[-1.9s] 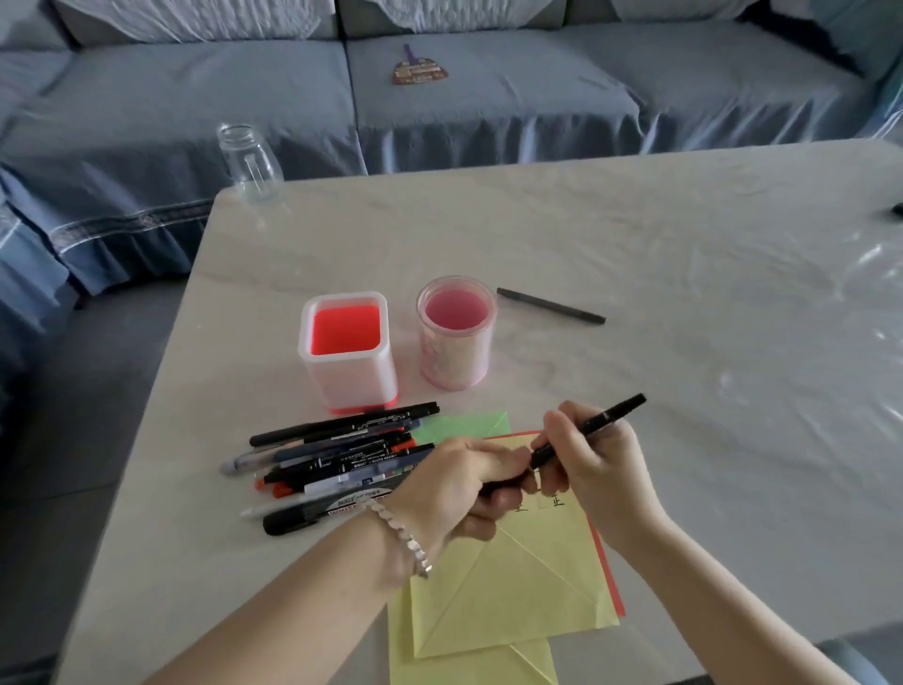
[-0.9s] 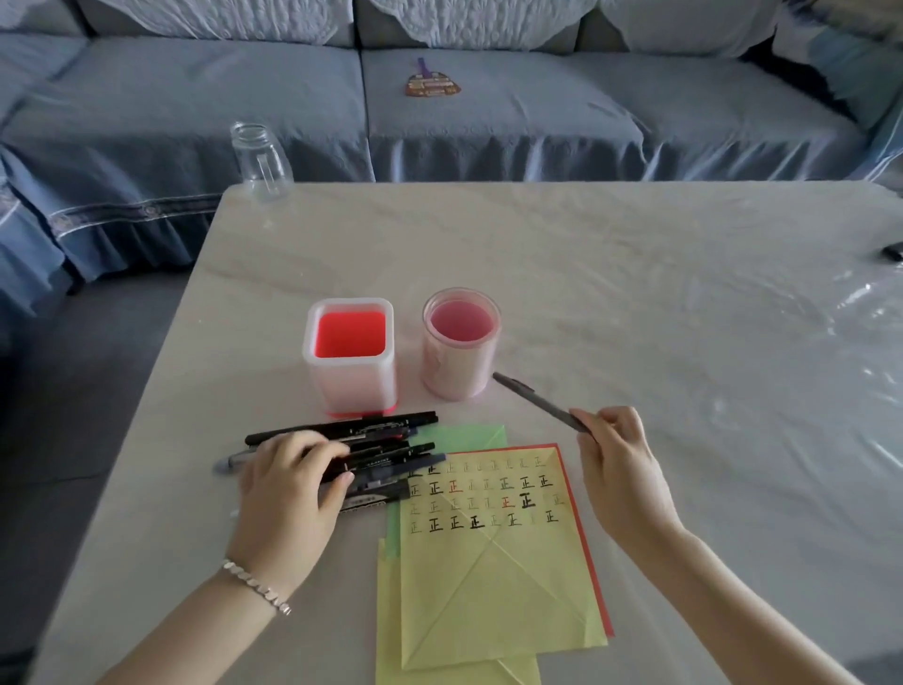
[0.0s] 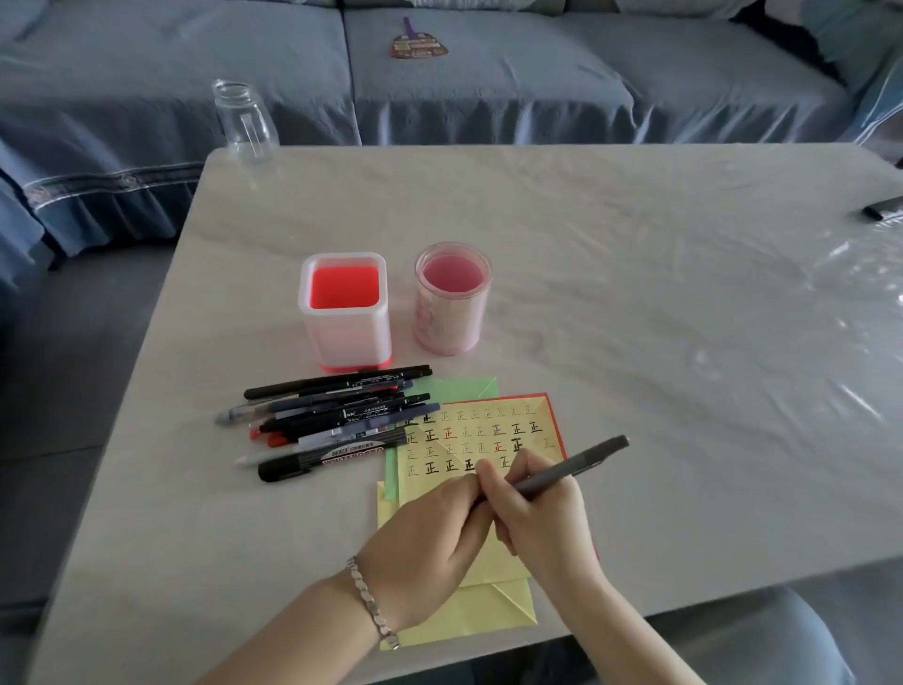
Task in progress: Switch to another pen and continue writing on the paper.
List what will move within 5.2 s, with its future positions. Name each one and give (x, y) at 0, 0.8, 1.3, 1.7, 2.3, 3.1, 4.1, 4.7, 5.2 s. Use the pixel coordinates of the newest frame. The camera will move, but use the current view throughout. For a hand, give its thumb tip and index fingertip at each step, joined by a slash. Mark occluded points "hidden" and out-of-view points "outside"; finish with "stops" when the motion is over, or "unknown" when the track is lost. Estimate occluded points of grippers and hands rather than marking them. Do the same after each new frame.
gray brush pen: (550, 476) (664, 448) (666, 448) (638, 442) (631, 444) (634, 444) (635, 445) (651, 448) (641, 448)
left hand: (500, 491)/(509, 515) (464, 456)/(468, 470) (539, 518)/(547, 477) (557, 530)/(557, 485) (555, 532)/(555, 486) (555, 529)/(553, 488) (555, 531)/(554, 487) (555, 532)/(556, 489) (433, 481)/(446, 449)
right hand: (479, 457)/(511, 497) (603, 419)/(615, 456) (616, 409)/(607, 431) (581, 418)/(595, 454) (577, 425)/(592, 457) (579, 434)/(599, 461) (580, 435)/(598, 462) (594, 428)/(606, 458) (571, 418)/(579, 448)

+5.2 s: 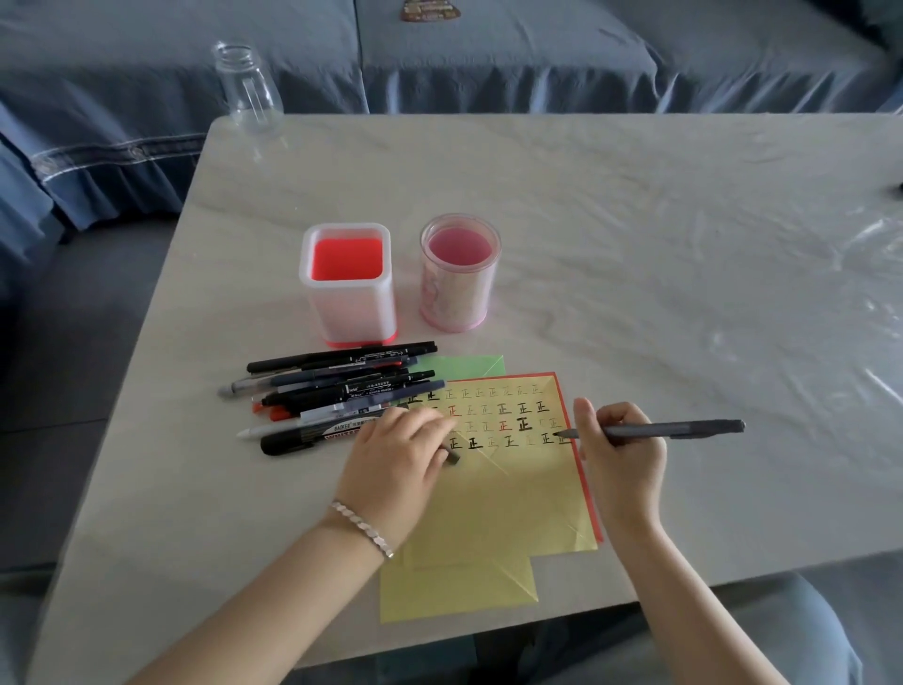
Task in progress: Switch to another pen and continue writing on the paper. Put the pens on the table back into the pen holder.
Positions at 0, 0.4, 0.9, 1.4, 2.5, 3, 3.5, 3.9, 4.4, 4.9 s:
gray brush pen: (650, 429) (639, 436) (577, 419) (558, 430) (512, 411) (477, 361) (458, 342) (550, 176) (492, 244) (467, 256)
gray pen cap: (449, 456) (437, 446) (430, 441) (445, 455) (454, 447) hidden hidden hidden hidden hidden
blue pen with clear cap: (374, 401) (374, 401) (374, 401) (374, 401) (374, 401) (373, 397) (375, 374) (271, 201) (325, 251) (322, 246)
black twin-tip marker: hidden hidden hidden hidden hidden hidden (451, 344) (541, 161) (470, 237) (437, 237)
white pen: (286, 427) (286, 427) (286, 427) (286, 427) (286, 427) (286, 427) (286, 427) (286, 427) (286, 427) (310, 419)
pair of black markers: hidden hidden hidden hidden hidden hidden hidden (300, 365) (300, 365) (294, 395)
left hand: (436, 458)/(450, 426) (445, 452)/(442, 447) (436, 448)/(437, 434) (449, 458)/(455, 447) (329, 453)/(322, 419) (292, 453)/(307, 425) (368, 327)/(349, 347) (236, 164)/(248, 186) (333, 234)/(324, 205) (295, 436)/(297, 405)
right hand: (579, 397)/(586, 428) (562, 405)/(573, 437) (547, 379)/(531, 423) (518, 396)/(509, 440) (476, 394)/(481, 432) (442, 359)/(432, 387) (436, 347)/(431, 351) (528, 140)/(511, 158) (458, 243)/(469, 220) (338, 428)/(331, 395)

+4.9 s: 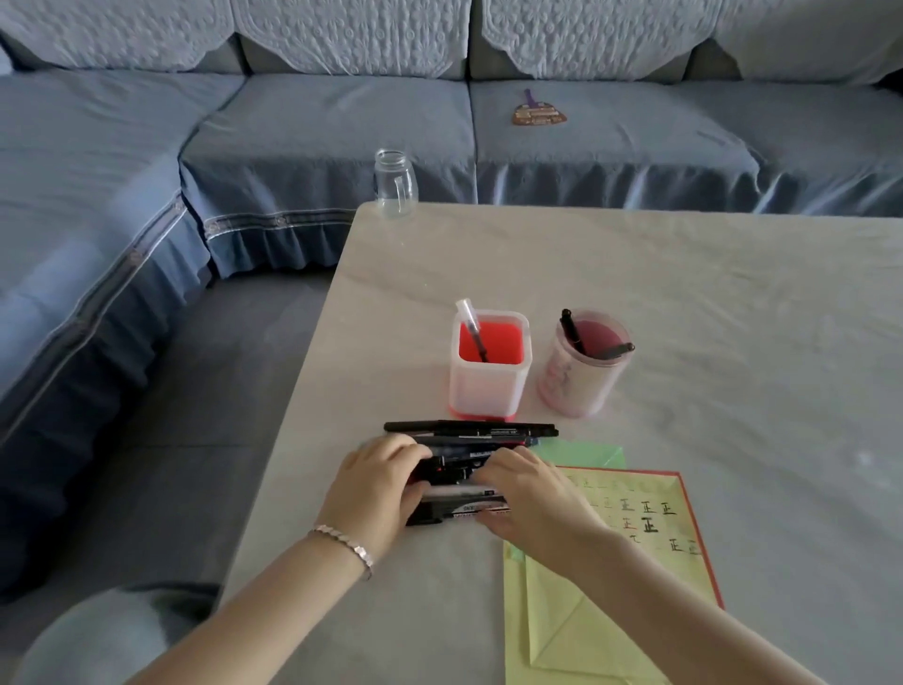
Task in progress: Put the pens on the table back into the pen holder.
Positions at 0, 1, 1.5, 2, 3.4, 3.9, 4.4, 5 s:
thick black whiteboard marker: (459, 507) (555, 492) (654, 486) (654, 501) (588, 287) (641, 315) (604, 328) (604, 328)
white pen: (454, 491) (535, 483) (649, 420) (677, 430) (513, 358) stops
pair of black markers: (444, 468) (451, 458) (524, 477) (522, 452) (428, 427) (482, 380) (573, 265) (582, 310)
left hand: (422, 501)/(428, 471) (425, 455)/(430, 449) (471, 476)/(476, 490) (508, 423)/(503, 420) (448, 395)/(464, 396) (489, 356)/(502, 341) (587, 245)/(582, 240) (576, 291)/(587, 234)
right hand: (469, 502)/(461, 466) (573, 521)/(545, 492) (584, 449)/(590, 458) (589, 449)/(594, 462) (554, 285)/(562, 293) (630, 308)/(671, 247) (565, 370)/(627, 287) (574, 359)/(608, 329)

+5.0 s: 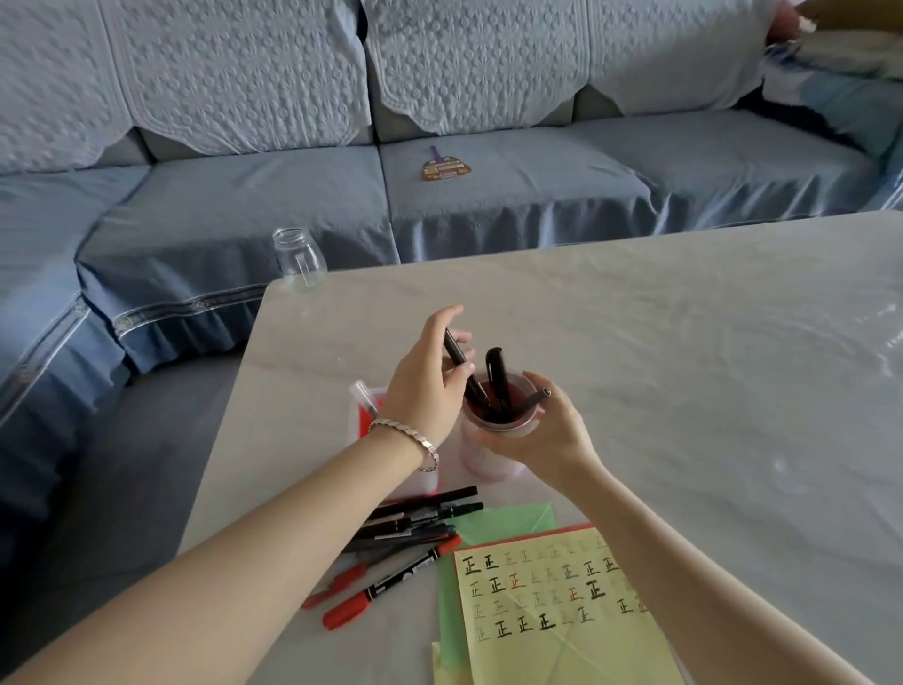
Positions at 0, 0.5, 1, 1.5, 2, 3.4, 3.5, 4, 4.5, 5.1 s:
pair of black markers: (470, 379) (488, 403) (489, 406) (489, 406) (489, 406) hidden hidden hidden hidden hidden
bunch of slim black markers: hidden hidden (390, 539) (397, 541) (533, 581) (481, 406) stops
dark blue click pen: hidden hidden hidden hidden (549, 532) (543, 379) (539, 380) (404, 430) (413, 406) (413, 406)
red gel pen: (367, 568) (367, 568) (367, 568) (383, 552) (398, 537) (351, 487) (339, 481) (262, 478) (330, 443) (466, 357)
blue-gray pen: hidden hidden hidden hidden (421, 542) (416, 481) (405, 474) (340, 473) (357, 489) (441, 397)
left hand: (464, 357)/(462, 301) (473, 374)/(490, 340) (340, 596)/(341, 553) (349, 572)/(346, 553) (355, 625)/(340, 601) (365, 526)/(373, 560) (351, 522)/(358, 556) (283, 515)/(275, 555) (334, 472)/(326, 521) (382, 452)/(337, 395)
right hand: (474, 427)/(498, 394) (472, 443)/(502, 388) (422, 545)/(403, 523) (432, 588)/(418, 554) (512, 495)/(501, 515) (510, 398)/(528, 366) (541, 416)/(514, 418) (410, 414)/(403, 427) (383, 508)/(301, 443) (443, 348)/(425, 368)

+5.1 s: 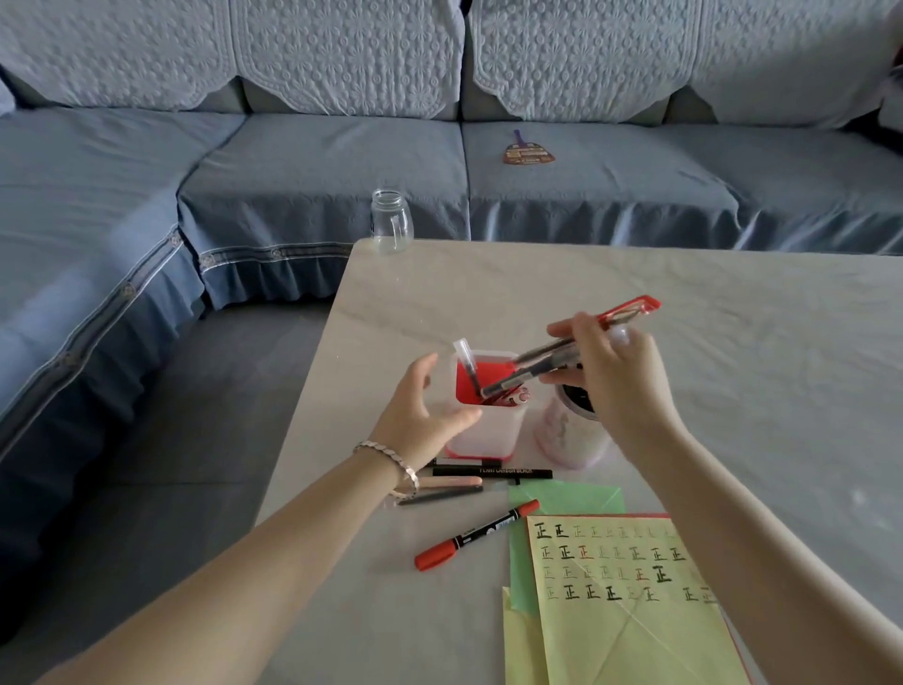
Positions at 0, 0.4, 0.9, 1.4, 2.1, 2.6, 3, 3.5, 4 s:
red gel pen: (586, 331) (507, 362) (496, 393) (496, 393) (496, 393) (496, 393) (496, 393) (496, 393) hidden
blue-gray pen: (553, 364) (536, 375) (515, 388) stops
red-capped marker: (477, 534) (477, 534) (477, 534) (464, 529) (544, 567) (641, 370) (615, 396) stops
peach pen: (444, 482) (444, 482) (444, 482) (413, 507) (502, 443) (478, 432) (459, 418) (439, 385) (471, 385)
clear gel pen: (437, 496) (437, 496) (437, 496) (476, 512) (530, 534) (506, 514) (504, 499) (556, 409) (533, 353)
left hand: (480, 407)/(439, 349) (491, 403)/(462, 348) (435, 460)/(426, 429) (411, 506)/(398, 505) (521, 473)/(517, 491) (494, 454)/(491, 480) (488, 444)/(488, 458) (431, 410)/(443, 403) (459, 364)/(466, 364)
right hand: (570, 317)/(545, 335) (491, 354)/(505, 325) (493, 483)/(483, 464) (505, 561)/(488, 533) (517, 566)/(511, 558) (654, 355)/(655, 309) (578, 431)/(573, 397) (563, 444)/(546, 444) (524, 333)/(513, 346)

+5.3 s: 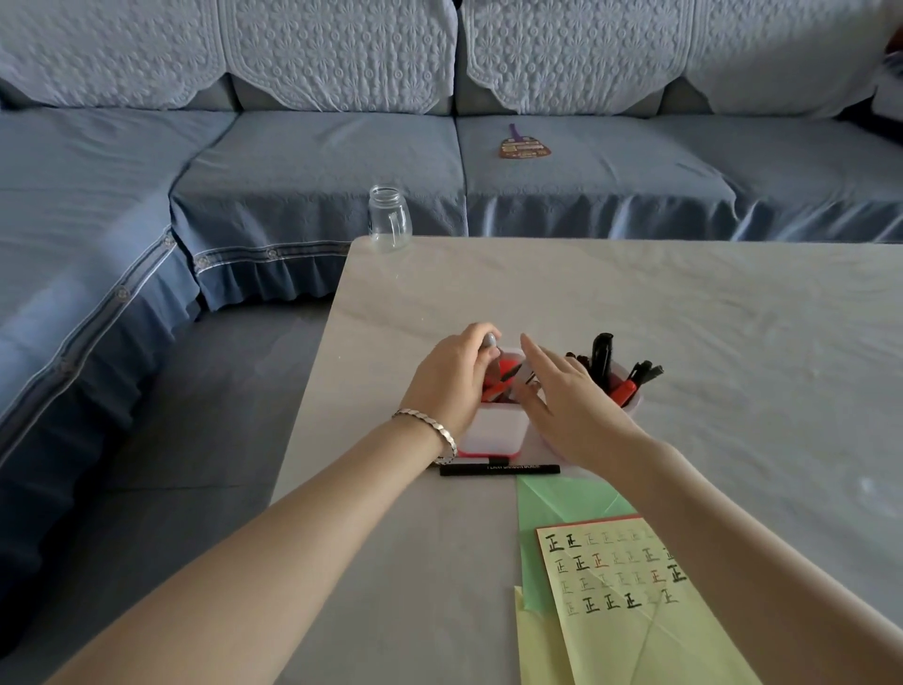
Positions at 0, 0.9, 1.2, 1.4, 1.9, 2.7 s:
black-capped gel pen: (473, 460) (447, 461) (442, 478) (415, 457) (525, 361) (528, 372)
slim black felt pen: (499, 469) (485, 470) (483, 489) (485, 481) (712, 356) (605, 383)
left hand: (489, 338)/(497, 331) (420, 457)/(424, 427) (414, 482)/(420, 478) (411, 453)/(400, 448) (492, 353)/(489, 325) (542, 387)/(508, 316)
right hand: (514, 378)/(518, 326) (515, 486)/(500, 465) (482, 481)/(489, 465) (483, 491)/(493, 483) (704, 343)/(792, 267) (612, 390)/(604, 363)

